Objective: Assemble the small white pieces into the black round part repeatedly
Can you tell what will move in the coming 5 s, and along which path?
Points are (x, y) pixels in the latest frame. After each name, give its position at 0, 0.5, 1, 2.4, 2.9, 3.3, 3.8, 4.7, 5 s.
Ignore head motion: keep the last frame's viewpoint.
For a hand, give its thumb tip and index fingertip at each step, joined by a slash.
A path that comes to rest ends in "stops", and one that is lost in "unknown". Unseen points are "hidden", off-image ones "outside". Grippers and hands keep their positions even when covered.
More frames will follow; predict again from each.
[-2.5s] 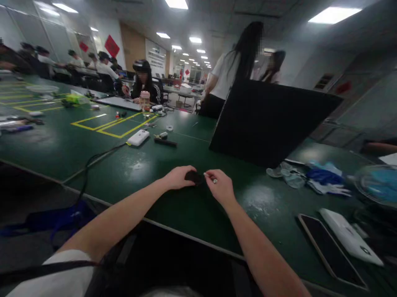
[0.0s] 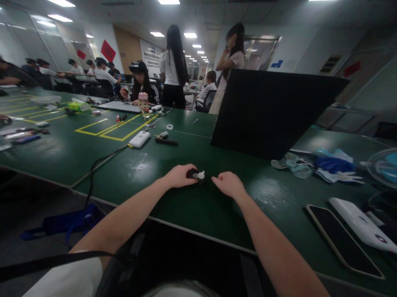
small black plastic housing: (194, 174) hidden hidden (230, 188) (188, 160) (195, 172) stops
small white gear disc: (195, 176) (171, 176) (148, 176) (148, 176) (148, 176) (207, 186) (203, 182) (196, 174) (196, 176)
small white pointed piece: (201, 175) (149, 164) (143, 168) hidden hidden (207, 179) (209, 175) (211, 170) (204, 174)
left hand: (197, 181)/(197, 171) (144, 165)/(150, 158) unknown
right hand: (213, 178)/(218, 186) (210, 179)/(217, 187) (210, 179)/(217, 188) (237, 158)/(235, 176) (205, 186)/(209, 183) (207, 189)/(205, 189) (204, 177)/(199, 177) (211, 173)/(210, 173) (207, 175)/(204, 174)

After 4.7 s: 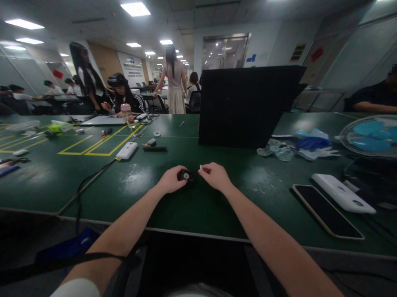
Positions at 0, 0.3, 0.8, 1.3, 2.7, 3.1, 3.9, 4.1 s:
small black plastic housing: (185, 176) (185, 176) (187, 177) (185, 177) hidden (143, 155) (214, 171) (184, 162)
small white gear disc: (186, 176) (187, 177) (188, 178) (188, 177) (134, 173) stops
small white pointed piece: (201, 168) (194, 174) (197, 172) (194, 177) (139, 167) stops
left hand: (185, 180)/(187, 171) (187, 182)/(188, 173) (187, 182)/(188, 173) (188, 183)/(189, 174) (124, 170)/(124, 163) (146, 157)/(141, 155) (214, 173)/(211, 165) (187, 164)/(183, 157)
right hand: (199, 172)/(199, 172) (194, 175)/(193, 174) (196, 171)/(195, 171) (194, 170)/(202, 182) (200, 165)/(208, 180) (202, 164)/(209, 179) (227, 150)/(223, 167) (203, 168)/(211, 175)

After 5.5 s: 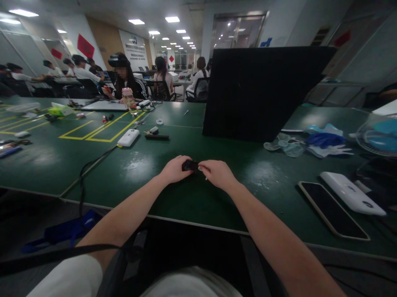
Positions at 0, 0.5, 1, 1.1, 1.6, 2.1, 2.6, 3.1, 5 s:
small black plastic housing: (190, 166) (192, 169) (191, 166) (191, 167) (191, 168) (190, 167) (190, 168) (183, 165) (222, 173)
small white gear disc: hidden (195, 169) (192, 166) (192, 167) (194, 168) (192, 169) (192, 169) (184, 165) hidden
small white pointed piece: (205, 177) (208, 177) (208, 171) (207, 166) (201, 162) (199, 168) (200, 169) (192, 166) hidden
left hand: (191, 171)/(193, 162) (194, 175)/(196, 164) (192, 172)/(194, 163) (192, 172)/(194, 163) (194, 174)/(195, 164) (194, 174)/(194, 164) (194, 175)/(195, 164) (184, 170)/(186, 160) (223, 179)/(221, 167)
right hand: (201, 169)/(197, 169) (203, 162)/(199, 160) (208, 173)/(206, 170) (207, 170)/(207, 167) (199, 164)/(200, 161) (199, 168)/(200, 162) (203, 158)/(210, 173) (207, 157)/(214, 173) (243, 144)/(228, 158)

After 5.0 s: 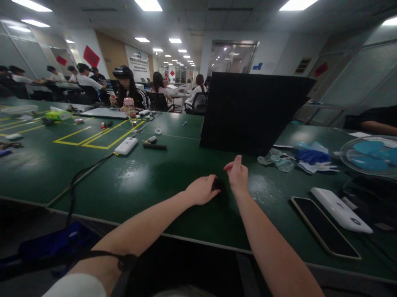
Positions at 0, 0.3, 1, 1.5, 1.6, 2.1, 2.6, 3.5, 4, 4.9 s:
small black plastic housing: (217, 185) (202, 173) (180, 169) (182, 170) (183, 173) (188, 178) stops
small white gear disc: hidden (199, 194) (199, 194) (200, 193) (200, 190) (194, 175) (190, 179) stops
small white pointed piece: hidden (202, 185) (199, 183) (205, 187) (207, 188) (206, 177) (201, 180) (200, 177) (203, 172) (196, 178)
left hand: (218, 191)/(217, 179) (203, 175)/(201, 166) (182, 171)/(180, 162) (183, 175)/(182, 164) (184, 177)/(184, 167) (190, 183)/(191, 173) stops
right hand: (237, 158)/(223, 170) (211, 165)/(212, 172) (199, 183)/(200, 179) (200, 196)/(198, 188) (201, 194)/(200, 189) (198, 176)/(197, 180) (195, 178)/(195, 186) (194, 174)/(193, 172) (205, 167)/(203, 169) (208, 177)/(214, 182)

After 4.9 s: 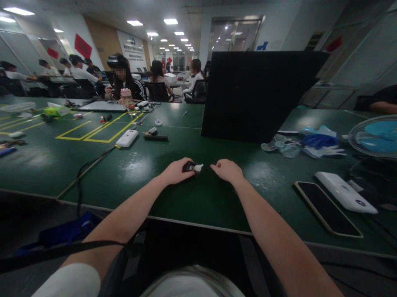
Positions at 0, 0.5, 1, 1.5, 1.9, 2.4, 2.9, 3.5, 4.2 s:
small black plastic housing: (189, 167) (159, 157) (126, 148) (160, 150) (224, 173) (177, 156) (188, 169) (188, 169) (186, 166)
small white gear disc: (192, 168) (160, 157) hidden hidden hidden (198, 184) (196, 177) (193, 170) (186, 166)
small white pointed piece: (198, 167) (168, 157) hidden hidden hidden hidden (210, 183) (207, 179) (204, 174)
left hand: (193, 173)/(193, 162) (163, 161)/(162, 151) (129, 151)/(123, 142) (163, 152)/(158, 146) (227, 179)/(225, 170) (181, 159)/(178, 151) (190, 174)/(192, 164) (193, 176)/(194, 166) (188, 170)/(188, 161)
right hand: (211, 165)/(217, 171) (211, 167)/(216, 171) (211, 167)/(216, 171) (211, 167)/(216, 171) (228, 150)/(226, 160) (199, 185)/(200, 179) (199, 168)/(198, 169) (197, 170)/(196, 169) (205, 178)/(202, 175)

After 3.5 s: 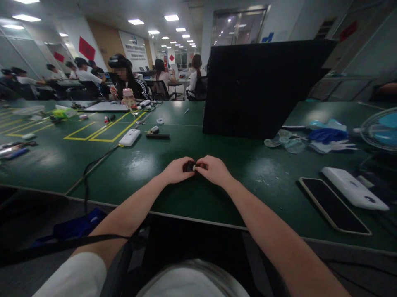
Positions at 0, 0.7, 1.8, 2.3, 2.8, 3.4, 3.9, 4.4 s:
small black plastic housing: (189, 167) (187, 163) (190, 166) (189, 166) (189, 166) (149, 156) (121, 149) (178, 153)
small white pointed piece: (208, 176) (205, 172) (199, 164) (197, 168) (198, 166) (143, 158) (140, 157) hidden
left hand: (194, 173)/(195, 163) (190, 167)/(190, 159) (193, 172)/(194, 163) (193, 172)/(194, 163) (193, 171)/(193, 162) (133, 160)/(141, 151) (125, 149)/(117, 144) (180, 156)/(178, 148)
right hand: (198, 167)/(197, 167) (206, 175)/(203, 172) (200, 167)/(196, 165) (199, 164)/(199, 163) (211, 164)/(214, 166) stops

